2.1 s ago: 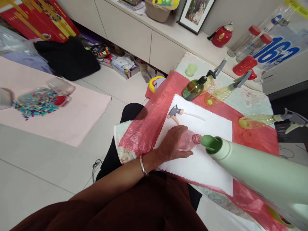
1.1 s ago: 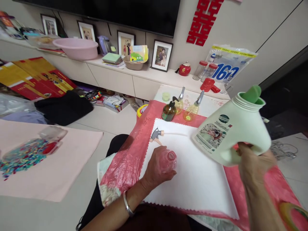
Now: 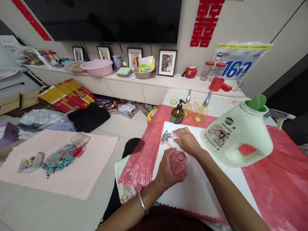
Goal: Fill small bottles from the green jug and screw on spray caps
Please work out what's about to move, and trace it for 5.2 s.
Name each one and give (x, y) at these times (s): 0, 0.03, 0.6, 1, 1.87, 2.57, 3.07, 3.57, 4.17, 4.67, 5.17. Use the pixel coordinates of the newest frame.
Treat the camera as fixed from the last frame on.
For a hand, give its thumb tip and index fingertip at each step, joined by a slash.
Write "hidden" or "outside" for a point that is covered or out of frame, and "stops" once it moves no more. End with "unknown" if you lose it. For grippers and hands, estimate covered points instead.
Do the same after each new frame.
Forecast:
clear pink bottle: (178, 162) (178, 163) (176, 160) (177, 161) (180, 162) (179, 162) (178, 163) (176, 164) (178, 166) (178, 169) (177, 168)
grey and peach spray cap: (166, 137) (166, 137) (195, 119) (247, 137) (242, 152) (192, 156) (189, 158) (188, 160) (187, 157) (183, 159) (182, 157)
left hand: (187, 175)/(175, 149) (187, 175)/(174, 149) (185, 172)/(172, 149) (186, 174)/(172, 148) (190, 177)/(176, 149) (191, 177)/(180, 152) (190, 178)/(178, 150) (186, 176)/(177, 149) (181, 157)/(182, 153) (178, 155)/(180, 153) (178, 156)/(178, 152)
right hand: (176, 139)/(174, 134) (174, 139)/(172, 133) (192, 121)/(190, 119) (230, 139)/(231, 136) (216, 149)/(221, 140) (187, 159)/(184, 149) (185, 160)/(180, 153) (186, 159)/(179, 153) (187, 158)/(181, 154) (184, 160)/(179, 152) (185, 159)/(180, 155)

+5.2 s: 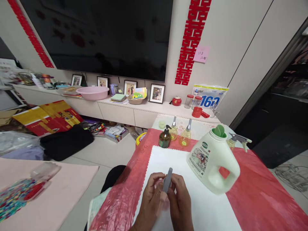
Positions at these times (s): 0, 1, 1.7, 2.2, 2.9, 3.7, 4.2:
grey and peach spray cap: (167, 184) (164, 182) (166, 179) stops
right hand: (170, 185)/(165, 181) (168, 184)/(163, 183) (167, 187)/(165, 180) (167, 187)/(166, 179) (164, 188)/(163, 174) (165, 188)/(164, 179) (164, 188)/(164, 179)

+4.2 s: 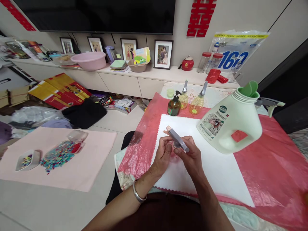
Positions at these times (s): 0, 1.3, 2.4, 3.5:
clear pink bottle: (175, 155) (177, 152) hidden (261, 139)
grey and peach spray cap: (177, 140) (192, 133) hidden (287, 131)
left hand: (171, 144)/(173, 139) (181, 165)/(173, 142) (199, 177)/(202, 165) (177, 135)/(179, 130)
right hand: (175, 148)/(174, 141) (177, 161)/(183, 140) unknown

